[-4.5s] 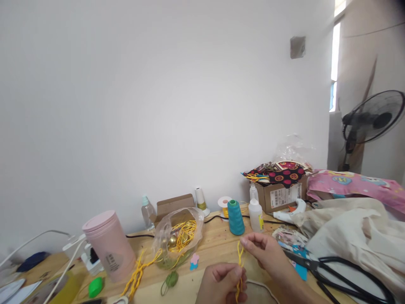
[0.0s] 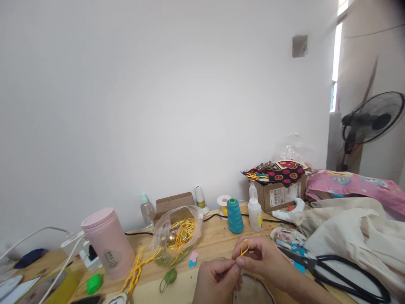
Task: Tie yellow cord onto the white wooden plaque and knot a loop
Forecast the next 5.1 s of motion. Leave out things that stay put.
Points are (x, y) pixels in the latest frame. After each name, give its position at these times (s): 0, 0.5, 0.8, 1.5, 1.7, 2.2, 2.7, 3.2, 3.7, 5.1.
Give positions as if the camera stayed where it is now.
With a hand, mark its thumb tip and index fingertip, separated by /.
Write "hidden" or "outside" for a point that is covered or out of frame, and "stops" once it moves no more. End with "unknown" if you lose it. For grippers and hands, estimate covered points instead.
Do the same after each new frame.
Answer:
yellow cord: (242, 254) (240, 261) (240, 258) (239, 257) (238, 256) (238, 258) (243, 249) (240, 256) (230, 255) (234, 252)
left hand: (240, 262)/(246, 286) (244, 273)/(246, 264) (242, 264)/(245, 263) (240, 260)/(244, 275) (240, 260)/(243, 277) (244, 267)/(241, 260) (239, 259)/(241, 258) (236, 259)/(236, 262) (228, 253)/(227, 257) (236, 257)/(236, 258)
right hand: (238, 261)/(236, 262) (238, 256)/(242, 263) (237, 253)/(241, 260) (238, 250)/(239, 260) (238, 263)/(235, 257) (238, 257)/(237, 260) (236, 254)/(235, 257) (236, 258)/(235, 262) (231, 269)/(230, 263) (235, 250)/(236, 258)

